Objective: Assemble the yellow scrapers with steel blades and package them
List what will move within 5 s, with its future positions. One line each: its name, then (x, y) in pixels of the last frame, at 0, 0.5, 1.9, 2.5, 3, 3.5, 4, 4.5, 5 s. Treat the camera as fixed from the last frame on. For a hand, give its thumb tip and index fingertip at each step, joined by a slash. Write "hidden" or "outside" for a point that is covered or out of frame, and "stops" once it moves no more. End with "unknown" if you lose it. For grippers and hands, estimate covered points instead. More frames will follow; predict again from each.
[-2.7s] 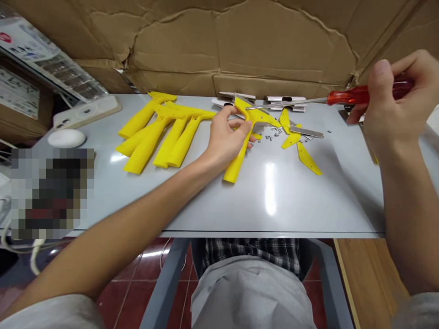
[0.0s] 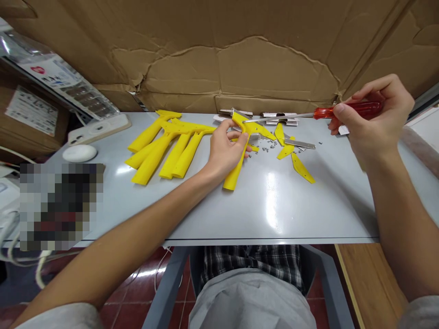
right hand: (330, 113)/(355, 101) (332, 120)/(355, 93) (362, 92)/(370, 103) (346, 105)/(359, 102) (336, 111)/(354, 98) (345, 105)/(355, 97) (346, 98)/(359, 100) (357, 93)/(367, 99) (350, 100)/(360, 102)

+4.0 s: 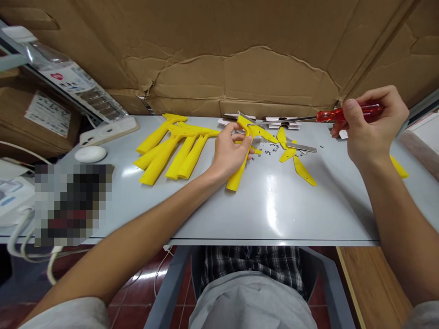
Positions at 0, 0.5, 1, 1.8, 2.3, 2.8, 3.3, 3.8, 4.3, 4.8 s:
right hand: (345, 104)/(358, 106) (355, 100)/(366, 105) (349, 107)/(359, 108) (325, 124)/(351, 105) (333, 121)/(357, 99) (336, 116)/(353, 104) (340, 110)/(356, 106) (337, 114)/(354, 104) (337, 111)/(348, 110) (325, 125)/(340, 109)

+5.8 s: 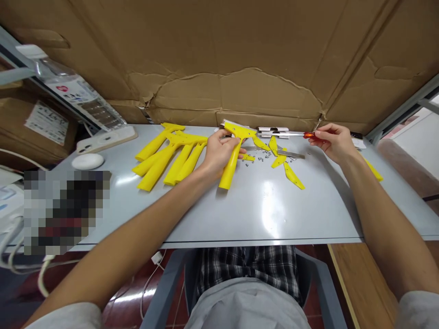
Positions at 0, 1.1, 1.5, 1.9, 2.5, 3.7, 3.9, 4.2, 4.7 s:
yellow scraper with steel blade: (233, 155) (251, 159) (272, 147) (272, 146) (282, 138) (271, 143) (267, 143) (280, 136) (279, 146)
red-handled screwdriver: (307, 135) (305, 151) stops
black and white packaging card: hidden (224, 127) (235, 129) (233, 130) (249, 154) (263, 193) (270, 195) (265, 177) (256, 162)
left hand: (241, 139)/(238, 134) (254, 138)/(251, 140) (222, 133)/(227, 128) (225, 124)/(228, 123) (238, 150)/(240, 150) (258, 185)/(262, 158) (263, 188)/(267, 160) (260, 172)/(252, 163) (252, 154)/(240, 158)
right hand: (313, 135)/(319, 132) (240, 170)/(242, 166) (263, 153)/(262, 152) (264, 154)/(263, 154) (277, 142)/(272, 141) (260, 162)/(258, 157) (259, 165)/(259, 153) (267, 153)/(268, 142) (264, 153)/(263, 153)

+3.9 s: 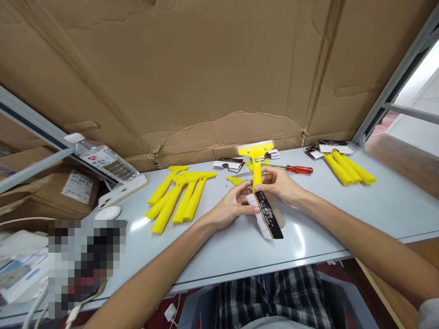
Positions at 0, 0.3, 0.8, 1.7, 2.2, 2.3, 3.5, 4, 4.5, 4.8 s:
yellow scraper with steel blade: (257, 168) (266, 161) (268, 169) (269, 166) (257, 170) (257, 171) (249, 198) (257, 209) (255, 215) (259, 230)
black and white packaging card: (267, 216) (260, 200) (250, 187) (251, 184) (251, 183) (252, 183) (254, 167) (245, 178) (243, 186) (249, 197)
left hand: (260, 210)/(261, 183) (255, 195)/(248, 188) (245, 181)/(237, 186) (250, 188)/(243, 175) (253, 188)/(243, 176) (253, 188)/(243, 176) (249, 181)/(243, 174) (242, 178)/(235, 175) (243, 186)/(240, 179) (246, 198)/(248, 193)
right hand: (253, 189)/(253, 178) (257, 178)/(259, 166) (256, 178)/(257, 177) (269, 158)/(266, 159) (271, 158)/(273, 156) (273, 157)/(278, 153) (260, 171)/(263, 169) (249, 199)/(248, 184) (254, 182)/(256, 170) (261, 192)/(258, 192)

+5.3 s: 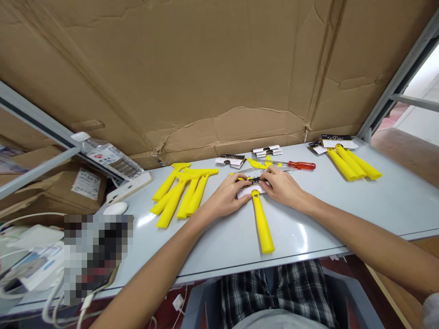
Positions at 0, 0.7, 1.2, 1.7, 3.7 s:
yellow scraper with steel blade: (259, 212) (260, 211) (260, 211) (264, 224) (330, 162)
black and white packaging card: (251, 186) (254, 185) (254, 185) (250, 190) (320, 146)
left hand: (251, 195)/(253, 184) (241, 202)/(240, 192) (239, 224)/(241, 212) (240, 225)/(241, 211) (208, 173)/(204, 170)
right hand: (262, 182)/(262, 181) (273, 194)/(274, 197) (268, 206)/(272, 207) (256, 206)/(258, 201) (278, 162)/(278, 164)

